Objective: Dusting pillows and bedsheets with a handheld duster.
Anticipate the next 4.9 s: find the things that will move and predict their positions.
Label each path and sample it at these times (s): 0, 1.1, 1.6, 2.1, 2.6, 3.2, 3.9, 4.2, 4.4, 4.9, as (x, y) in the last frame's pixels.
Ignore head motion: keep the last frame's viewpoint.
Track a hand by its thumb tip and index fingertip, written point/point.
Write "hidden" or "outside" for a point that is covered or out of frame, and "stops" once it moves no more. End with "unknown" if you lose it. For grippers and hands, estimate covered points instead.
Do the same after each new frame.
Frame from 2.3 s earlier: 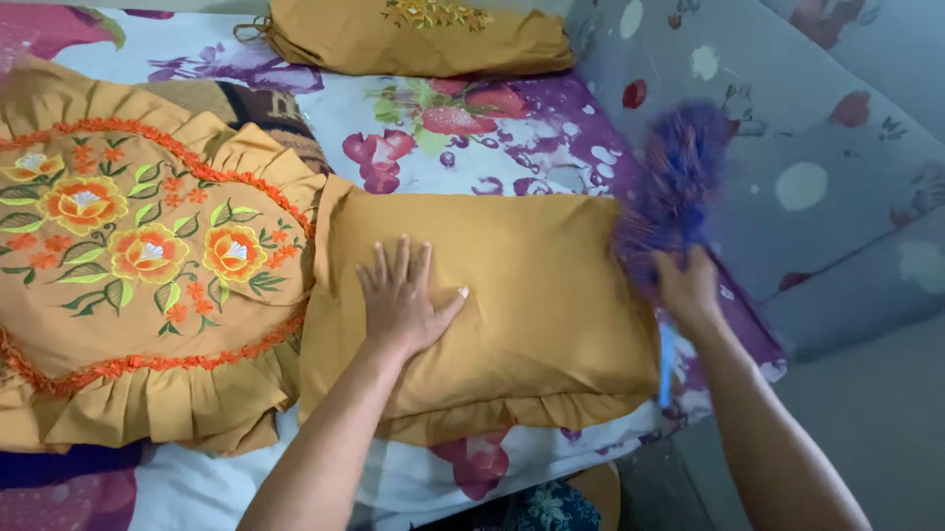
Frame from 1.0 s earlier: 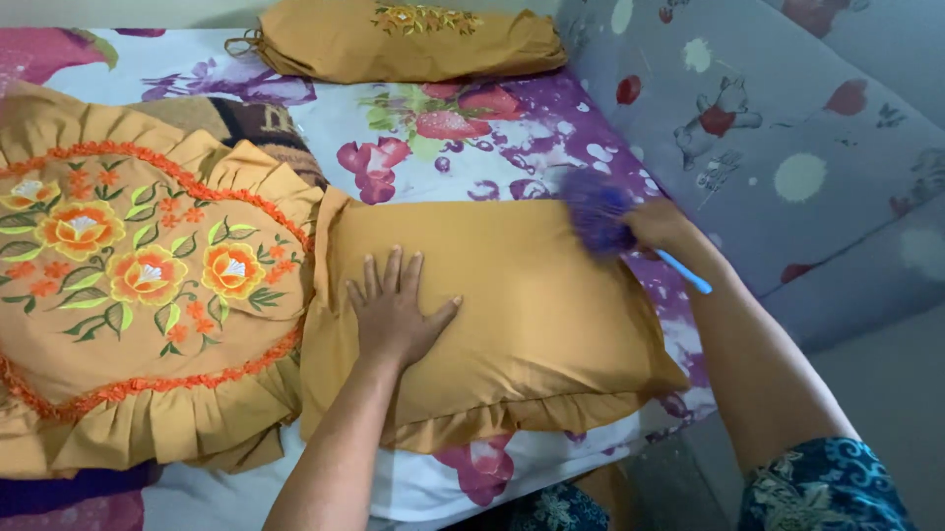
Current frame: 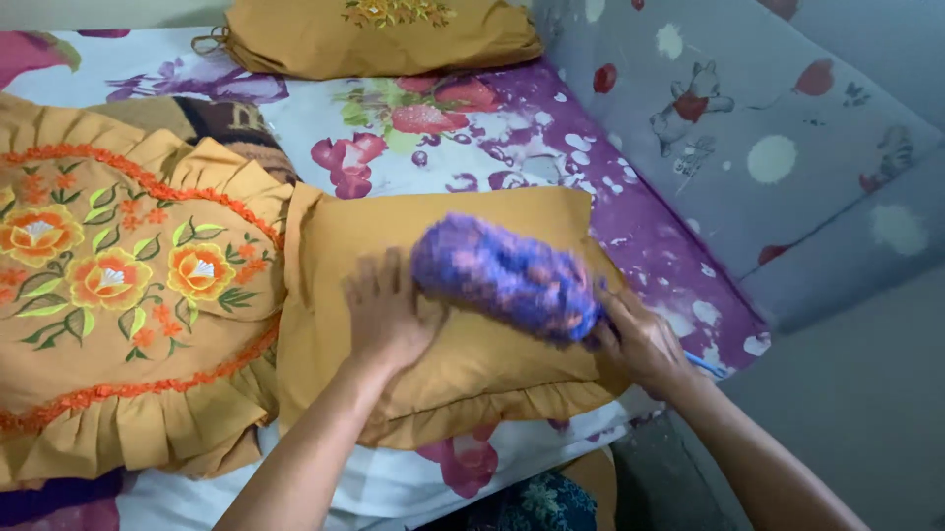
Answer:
purple fluffy duster with blue handle: (534, 292) (632, 268) (595, 235) (543, 237) (427, 242) (331, 285) (271, 336) (229, 332) (154, 310) (93, 306)
left hand: (449, 303)/(406, 251) (465, 324)/(421, 260) (463, 322)/(422, 261) (480, 312)/(439, 270) (427, 280)/(429, 285) (308, 344)/(313, 347) (258, 421)/(258, 405) (220, 420)/(225, 396) (190, 404)/(197, 410) (212, 374)/(192, 393)
right hand: (600, 324)/(598, 294) (660, 305)/(671, 305) (611, 268)/(625, 267) (542, 252)/(543, 259) (455, 254)/(461, 238) (465, 272)/(495, 232) (464, 273)/(496, 235) stops

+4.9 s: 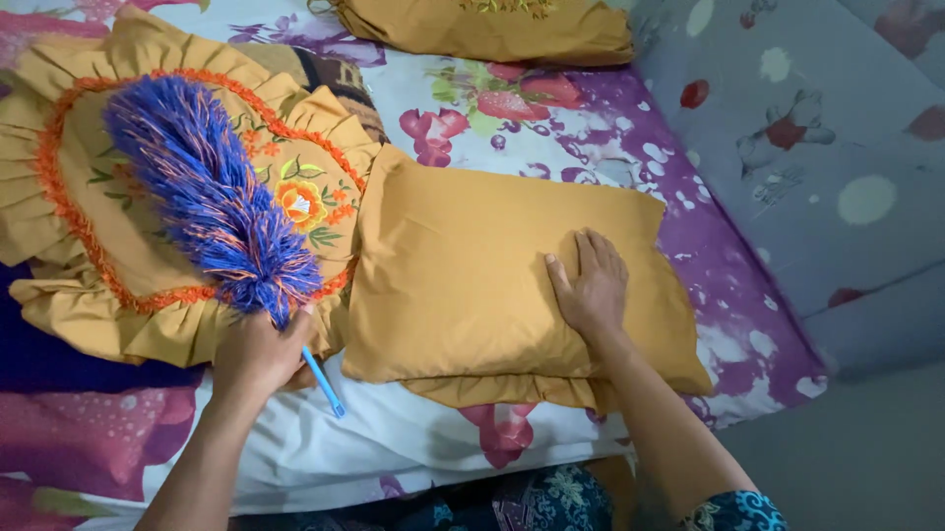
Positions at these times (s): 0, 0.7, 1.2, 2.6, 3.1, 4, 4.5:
mustard ruffled pillow with embroidered flowers: (520, 285) (525, 278) (571, 90) (655, 140) (649, 94) (652, 82) (660, 103)
left hand: (305, 311)/(284, 325) (433, 367)/(399, 275) (475, 77)/(411, 27) (634, 189)/(624, 179) (614, 175)/(594, 163) (631, 147)/(603, 103) (600, 203)/(615, 164)
right hand: (550, 261)/(582, 234) (549, 368)/(570, 303) (722, 156)/(729, 145) (692, 184)/(677, 184) (671, 137)/(678, 135) (651, 145)/(705, 111) (621, 143)/(654, 103)

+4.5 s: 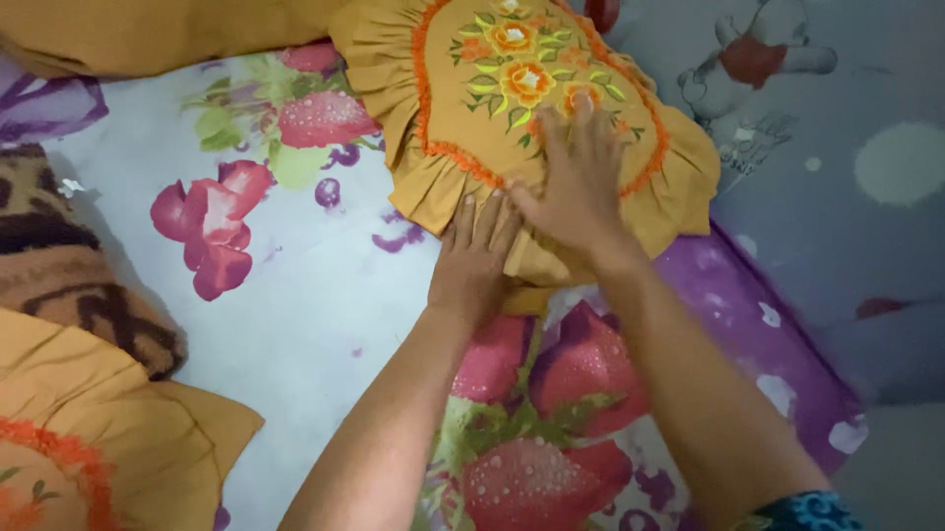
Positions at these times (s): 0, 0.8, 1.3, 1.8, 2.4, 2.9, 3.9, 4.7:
purple fluffy duster with blue handle: outside outside outside outside (533, 147) (578, 21) (602, 22) (390, 99)
left hand: (508, 271)/(513, 210) (496, 349)/(470, 281) (406, 472)/(372, 391) outside (372, 468)/(324, 398) (399, 395)/(329, 325) stops
right hand: (512, 185)/(548, 103) (508, 192)/(546, 143) (443, 350)/(490, 294) outside (550, 279)/(536, 291) (614, 152)/(609, 166) (596, 92)/(608, 122) (427, 201)/(430, 197)

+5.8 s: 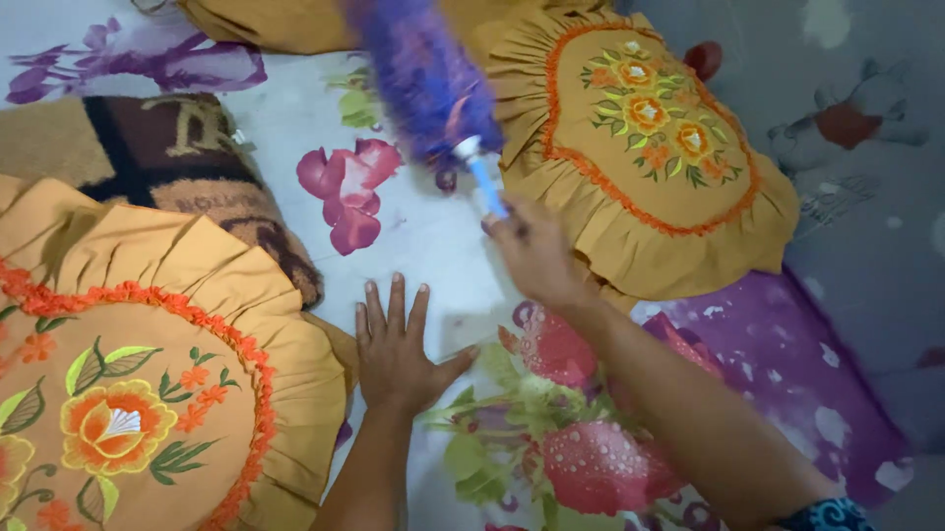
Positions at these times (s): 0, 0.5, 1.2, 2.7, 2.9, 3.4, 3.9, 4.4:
purple fluffy duster with blue handle: (440, 106) (609, 65) (669, 102) (758, 193) (662, 190) (697, 166) (672, 142) (533, 153)
left hand: (475, 352)/(420, 284) (473, 349)/(419, 283) (468, 341)/(414, 273) (577, 387)/(531, 310) (577, 388)/(531, 312) (572, 385)/(530, 308) stops
right hand: (490, 224)/(490, 200) (656, 129)/(653, 139) (706, 186)/(694, 187) (728, 277)/(732, 265) (662, 301)/(658, 302) (688, 273)/(691, 253) (677, 248)/(684, 228) (597, 246)/(593, 234)

